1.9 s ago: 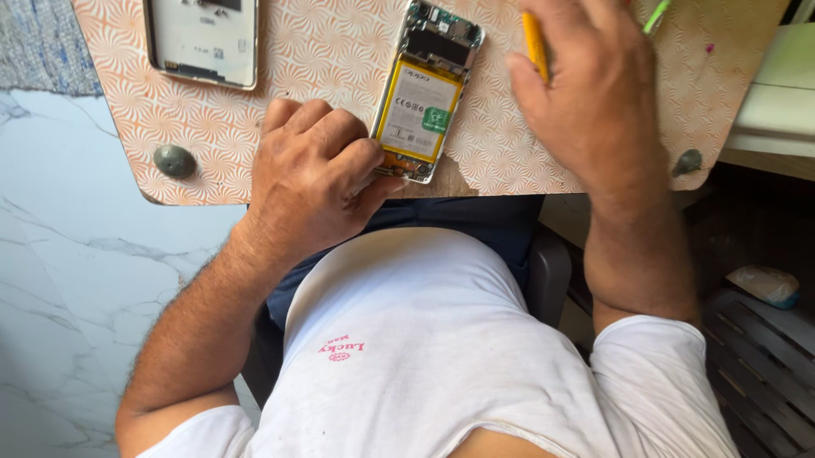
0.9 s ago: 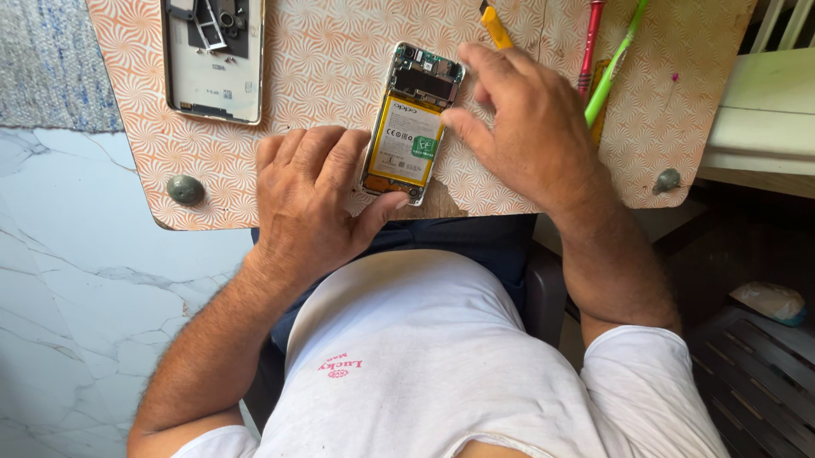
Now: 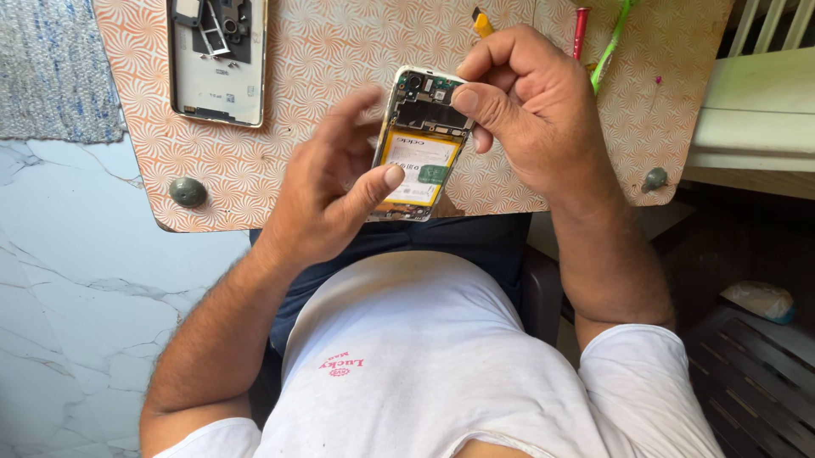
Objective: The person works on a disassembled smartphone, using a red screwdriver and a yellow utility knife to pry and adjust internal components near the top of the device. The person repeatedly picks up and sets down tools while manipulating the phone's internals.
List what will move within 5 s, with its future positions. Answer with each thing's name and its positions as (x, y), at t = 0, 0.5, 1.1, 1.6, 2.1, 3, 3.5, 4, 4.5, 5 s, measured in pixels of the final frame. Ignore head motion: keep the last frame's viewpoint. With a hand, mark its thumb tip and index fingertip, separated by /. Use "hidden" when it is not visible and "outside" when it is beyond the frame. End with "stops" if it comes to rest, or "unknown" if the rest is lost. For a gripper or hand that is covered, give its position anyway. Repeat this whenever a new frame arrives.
opened smartphone with exposed battery: (422, 142) (387, 108) (382, 109) (378, 124) (391, 134) (401, 137) (418, 171) (424, 164) stops
left hand: (401, 181)/(381, 101) (389, 157)/(387, 100) (384, 158)/(382, 96) (369, 158)/(375, 90) (371, 149)/(389, 106) (386, 152)/(397, 120) (397, 176)/(420, 145) (391, 165)/(423, 132) stops
right hand: (461, 95)/(469, 81) (403, 146)/(440, 78) (408, 136)/(422, 86) (433, 149)/(436, 107) (444, 148)/(439, 124) (453, 136)/(443, 136) (452, 153)/(450, 125) (476, 132)/(462, 111) (490, 131)/(465, 115) (484, 166)/(467, 117)

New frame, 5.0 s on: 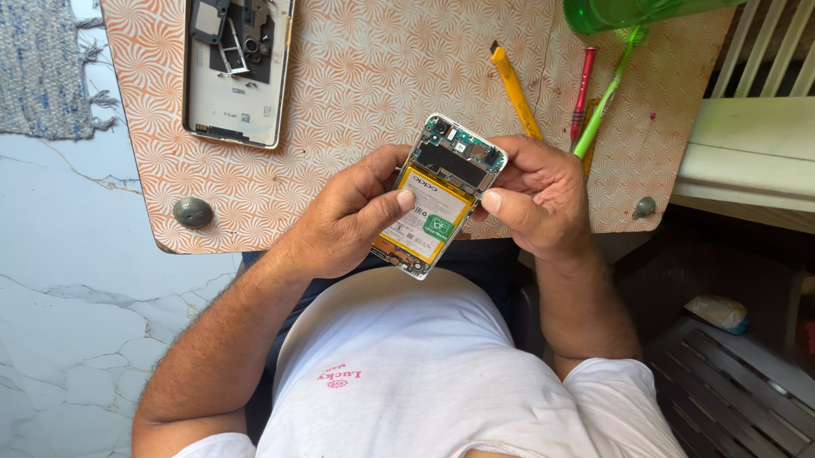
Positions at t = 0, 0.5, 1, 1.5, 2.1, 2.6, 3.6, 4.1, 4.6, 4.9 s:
opened smartphone with exposed battery: (439, 196) (439, 199) (441, 213) (440, 217) (440, 196) (437, 192) (441, 193) (440, 194) stops
left hand: (412, 196)/(433, 163) (410, 198)/(429, 165) (405, 211)/(432, 183) (403, 212)/(430, 185) (408, 204)/(428, 178) (410, 203)/(429, 164) (414, 209)/(430, 160) (410, 207)/(430, 159) stops
right hand: (492, 197)/(475, 151) (483, 210)/(471, 160) (477, 247)/(483, 188) (470, 254)/(476, 201) (484, 202)/(478, 157) (487, 183)/(475, 138) (489, 184)/(478, 140) stops

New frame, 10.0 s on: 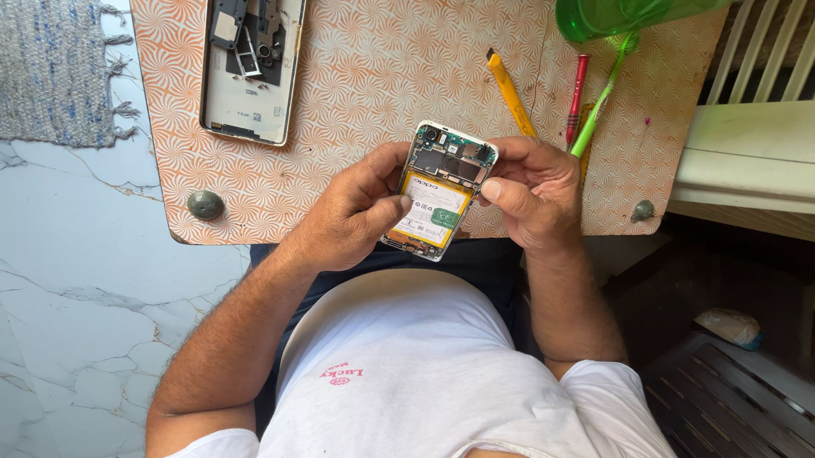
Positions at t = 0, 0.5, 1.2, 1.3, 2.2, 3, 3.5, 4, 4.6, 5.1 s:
opened smartphone with exposed battery: (438, 192) (437, 191) (435, 191) (435, 191) (431, 191) (403, 141) (399, 130) (398, 129) (400, 136) (395, 142)
red screwdriver: (576, 100) (576, 100) (576, 100) (576, 100) (578, 77) (523, 107) (498, 73) (501, 74) (518, 72) (459, 109)
left hand: (403, 203)/(428, 154) (403, 203)/(428, 153) (400, 200)/(425, 150) (400, 200)/(425, 148) (408, 201)/(421, 152) (399, 168)/(377, 121) (399, 173)/(386, 139) (396, 172)/(383, 140) (406, 188)/(382, 131) (369, 218)/(358, 150)
right hand: (493, 188)/(488, 147) (491, 182)/(486, 145) (490, 179)/(483, 145) (491, 178)/(483, 145) (566, 94)/(589, 52) (511, 117)/(563, 77) (491, 95)/(549, 62) (499, 91)/(558, 62) (506, 82)/(542, 40) (439, 116)/(442, 89)

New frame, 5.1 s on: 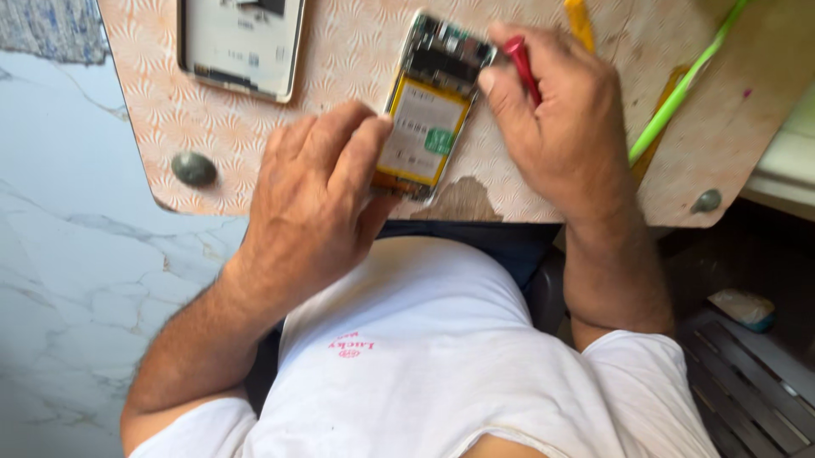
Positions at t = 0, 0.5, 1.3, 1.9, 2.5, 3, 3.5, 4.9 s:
opened smartphone with exposed battery: (430, 108) (437, 115) (465, 172) stops
red screwdriver: (525, 71) (564, 60) (702, 162) (626, 98) (618, 107) (610, 103) (609, 83) hidden
left hand: (390, 199)/(383, 119) (400, 205)/(372, 109) (441, 174)/(465, 117) (441, 183)/(471, 121) (440, 179)/(468, 118) (438, 178)/(466, 117) (442, 183)/(470, 122) (439, 183)/(467, 125)
right hand: (493, 76)/(502, 38) (502, 71)/(516, 56) (767, 181)/(793, 112) (661, 141)/outside (636, 147)/(799, 87) (639, 145)/(793, 82) (645, 124)/(807, 49) (516, 421)/(548, 369)

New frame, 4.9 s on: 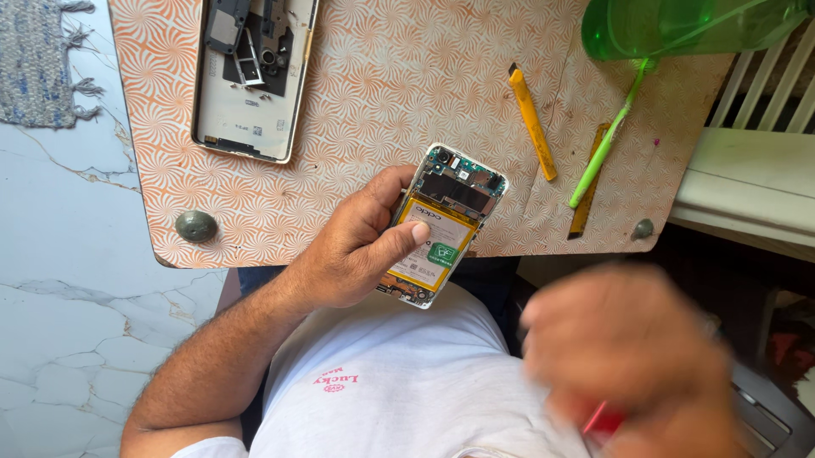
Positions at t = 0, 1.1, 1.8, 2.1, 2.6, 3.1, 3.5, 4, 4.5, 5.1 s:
opened smartphone with exposed battery: (441, 225) (437, 225) (437, 224) (436, 217) (412, 199) (410, 205) (418, 205) (422, 200) (426, 197) (429, 199)
yellow utility knife: (534, 123) (534, 123) (534, 123) (534, 123) (534, 123) (534, 123) (532, 119) (561, 164) (589, 203) (558, 193)
red screwdriver: (599, 417) (594, 218) (586, 217) (586, 229) (682, 118) (656, 133) (636, 146) stops
left hand: (422, 231)/(439, 183) (416, 234)/(435, 181) (413, 237)/(433, 179) (414, 228)/(427, 170) (408, 205)/(408, 153) (405, 211)/(408, 160) (412, 209)/(416, 158) (412, 207)/(419, 154) (416, 202)/(423, 153) (418, 203)/(427, 155)
right hand: (507, 385)/(522, 354) (625, 239)/(689, 204) (613, 229)/(672, 188) (612, 241)/(647, 184) (649, 124)/(679, 108) (627, 128)/(638, 125) (532, 131)/(553, 120) (565, 192)/(572, 174) (525, 315)/(605, 187) (546, 197)/(545, 175)

